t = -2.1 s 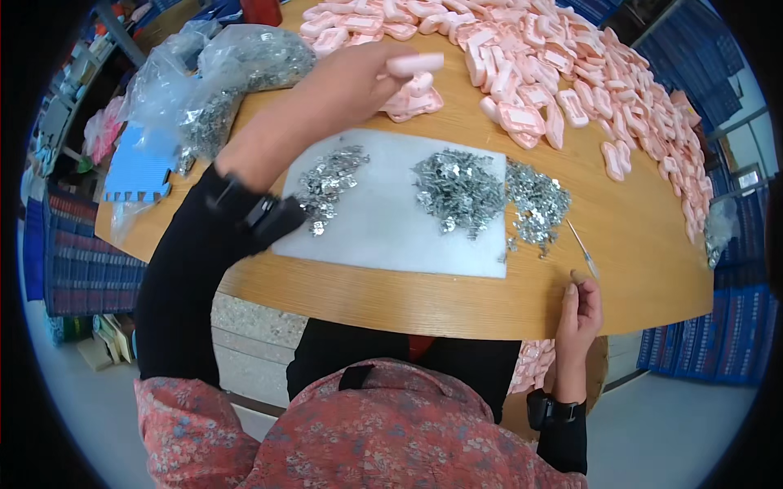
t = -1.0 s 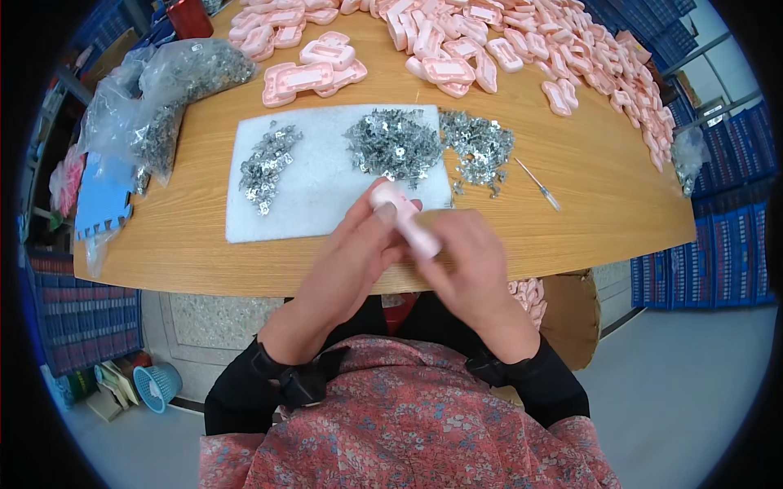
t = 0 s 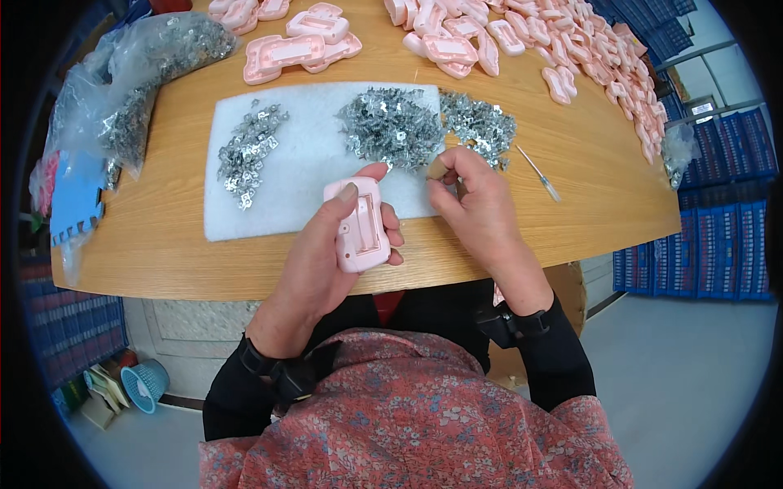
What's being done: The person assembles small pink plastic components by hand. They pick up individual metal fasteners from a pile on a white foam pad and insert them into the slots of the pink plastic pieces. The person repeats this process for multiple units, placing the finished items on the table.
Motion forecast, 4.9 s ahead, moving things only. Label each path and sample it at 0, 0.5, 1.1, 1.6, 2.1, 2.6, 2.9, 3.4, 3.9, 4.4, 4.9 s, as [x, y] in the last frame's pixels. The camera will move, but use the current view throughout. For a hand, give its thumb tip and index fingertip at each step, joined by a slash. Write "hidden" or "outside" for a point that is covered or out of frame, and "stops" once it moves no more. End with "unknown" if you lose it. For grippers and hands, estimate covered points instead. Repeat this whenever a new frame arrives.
pink plastic battery housing: [358, 224] [377, 188] [380, 207] [391, 233] [399, 254] [404, 257] [402, 253] [411, 259] [370, 243] [365, 261] [387, 236]
small metal battery contact: [428, 178] [422, 206] [423, 200] [434, 214] [423, 219] [414, 225] [411, 226] hidden hidden hidden hidden
left hand: [349, 185]/[385, 172] [410, 199]/[402, 156] [412, 194]/[402, 158] [366, 182]/[420, 191] [391, 202]/[432, 228] [394, 201]/[438, 225] [388, 200]/[424, 202] [396, 223]/[410, 204] [381, 218]/[407, 218] [367, 220]/[412, 234] [380, 217]/[399, 195]
right hand: [434, 186]/[439, 173] [431, 205]/[435, 185] [435, 200]/[436, 174] [432, 207]/[439, 186] [415, 220]/[418, 200] [425, 216]/[431, 186] [426, 228]/[420, 206] [422, 217]/[420, 204] [436, 212]/[431, 188] [403, 236]/[400, 221] [430, 258]/[432, 219]

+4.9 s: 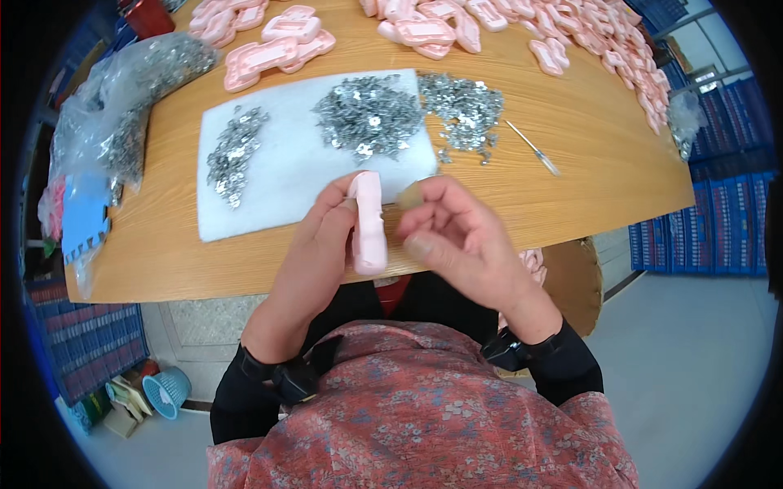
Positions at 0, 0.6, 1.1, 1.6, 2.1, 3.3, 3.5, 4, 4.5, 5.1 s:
pink plastic battery housing: [368, 222] [355, 212] [365, 218] [357, 212] [371, 215] [301, 225] [301, 227] [313, 229] [358, 189] [356, 208]
small metal battery contact: hidden hidden hidden hidden hidden hidden [412, 166] [406, 172] [395, 192] [397, 189]
left hand: [357, 204]/[379, 181] [346, 194]/[366, 162] [332, 175]/[365, 152] [315, 174]/[351, 145] [329, 173]/[366, 149] [258, 181]/[307, 158] [271, 182]/[316, 163] [303, 197]/[330, 173] [389, 199]/[374, 146] [358, 170]/[382, 155]
right hand: [405, 240]/[408, 201] [467, 182]/[473, 172] [491, 171]/[496, 159] [447, 173]/[453, 164] [451, 181]/[459, 162] [406, 163]/[407, 145] [416, 173]/[420, 159] [419, 175]/[413, 160] [405, 191]/[413, 166] [407, 186]/[410, 160]

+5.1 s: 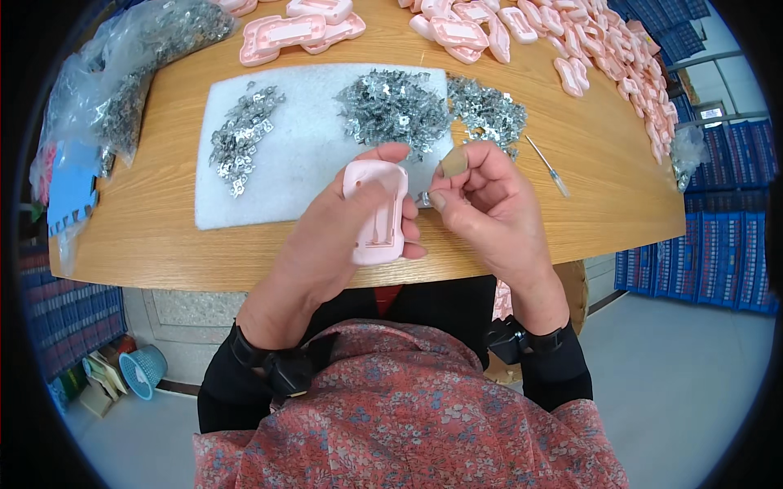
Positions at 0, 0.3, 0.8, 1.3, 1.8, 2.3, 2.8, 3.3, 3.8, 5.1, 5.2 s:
pink plastic battery housing: [376, 211] [380, 225] [319, 224] [267, 274] [248, 281] [252, 279] [250, 277] [247, 276] [249, 275] [308, 253] [311, 248]
small metal battery contact: [425, 198] [408, 197] hidden hidden hidden hidden hidden hidden hidden hidden hidden
small metal battery contact: hidden hidden hidden hidden hidden hidden hidden [301, 171] [331, 171] [300, 223] [301, 224]
pile of flat metal contacts: [245, 136] [245, 136] [245, 136] [245, 136] [245, 136] [252, 150] [262, 146] stops
left hand: [385, 173]/[408, 158] [362, 162]/[415, 174] [286, 163]/[350, 164] [227, 222]/[295, 219] [212, 232]/[274, 230] [217, 230]/[278, 232] [216, 227]/[279, 230] [215, 227]/[274, 227] [215, 227]/[276, 224] [270, 199]/[331, 196] [271, 191]/[333, 189]
right hand: [436, 196]/[442, 169] [416, 199]/[425, 176] [450, 184]/[453, 170] [306, 180]/[297, 165] [288, 195]/[271, 181] [256, 145]/[238, 109] [344, 157]/[323, 138] [318, 174]/[303, 164] [347, 174]/[333, 161] [316, 222]/[312, 202] [321, 224]/[310, 207]

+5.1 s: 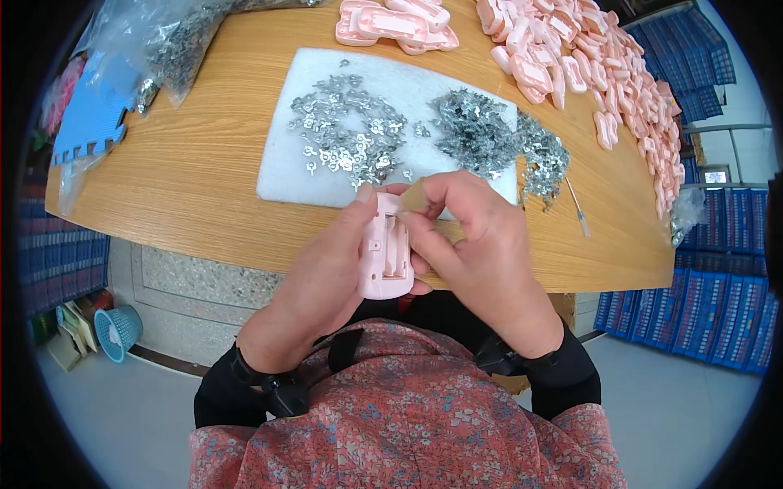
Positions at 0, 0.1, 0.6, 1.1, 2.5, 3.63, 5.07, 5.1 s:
pink plastic battery housing: [387, 246] [391, 242] [414, 241] [417, 276] [458, 260] [431, 263] [508, 297] [510, 301]
left hand: [363, 184]/[416, 196] [367, 176]/[420, 190] [390, 190]/[431, 190] [396, 227]/[434, 205] [455, 235]/[464, 203] [472, 249]/[481, 234] [526, 301]/[516, 260] [531, 310]/[520, 260]
right hand: [413, 218]/[418, 198] [416, 221]/[416, 203] [448, 237]/[443, 209] [442, 244]/[439, 220] [477, 253]/[476, 224] [467, 246]/[465, 219] [530, 304]/[521, 286] [530, 305]/[520, 288]

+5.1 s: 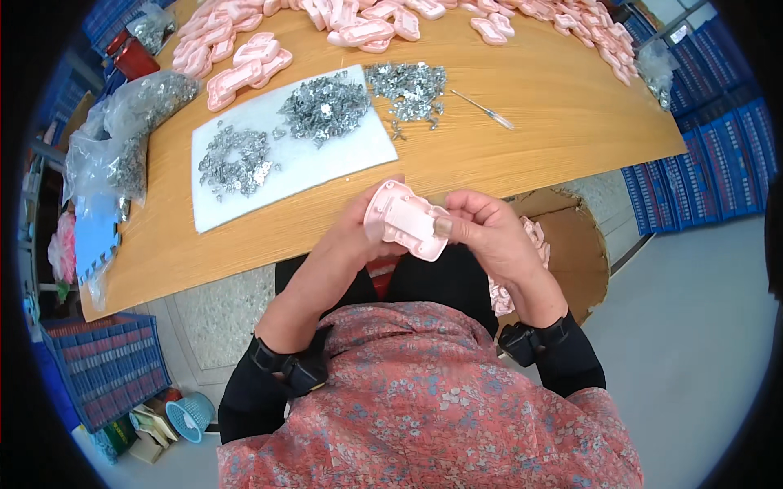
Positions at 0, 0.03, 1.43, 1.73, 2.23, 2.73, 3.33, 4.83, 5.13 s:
pink plastic battery housing: [407, 220] [410, 222] [349, 189] [350, 189] [355, 179] [380, 158] [377, 156] [371, 188] [374, 192]
small metal battery contact: hidden hidden [441, 122] [442, 124] [441, 127] [416, 148] [413, 160] [377, 158] [374, 160]
left hand: [386, 209]/[405, 184] [392, 215]/[406, 182] [326, 159]/[375, 158] [338, 164]/[378, 160] [371, 163]/[383, 151] [403, 143]/[401, 129] [403, 152]/[401, 131] [345, 148]/[390, 159] [350, 154]/[391, 159]
right hand: [443, 219]/[436, 208] [442, 220]/[434, 210] [445, 129]/[453, 117] [455, 128]/[459, 116] [445, 134]/[448, 124] [425, 164]/[428, 150] [423, 151]/[423, 137] [387, 158]/[394, 142] [386, 160]/[389, 144]

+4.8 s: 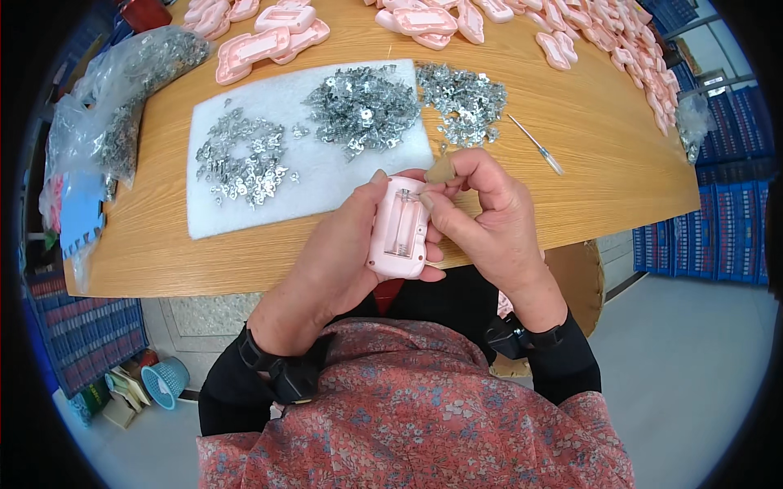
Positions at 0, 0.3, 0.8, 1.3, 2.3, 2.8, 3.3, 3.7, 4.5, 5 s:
pink plastic battery housing: [400, 227] [400, 228] [401, 228] [402, 236] [359, 213] [363, 208] [420, 251] [550, 292] hidden hidden
pink plastic battery housing: [258, 46] [258, 46] [258, 46] [258, 46] [258, 46] [258, 46] [258, 46] [258, 46] [290, 56] [370, 222]
left hand: [375, 171]/[426, 193] [379, 178]/[424, 188] [380, 175]/[422, 183] [382, 183]/[417, 187] [368, 178]/[411, 185] [374, 170]/[406, 174] [431, 224]/[479, 228] [380, 132]/[389, 121] [290, 45]/[308, 40] [349, 172]/[401, 173]
right hand: [428, 198]/[440, 181] [425, 200]/[434, 184] [431, 198]/[442, 179] [416, 207]/[417, 197] [428, 212]/[424, 185] [385, 267]/[389, 221] [455, 232]/[447, 206] [565, 286]/[563, 278] [508, 190]/[514, 178] [476, 156]/[478, 147]

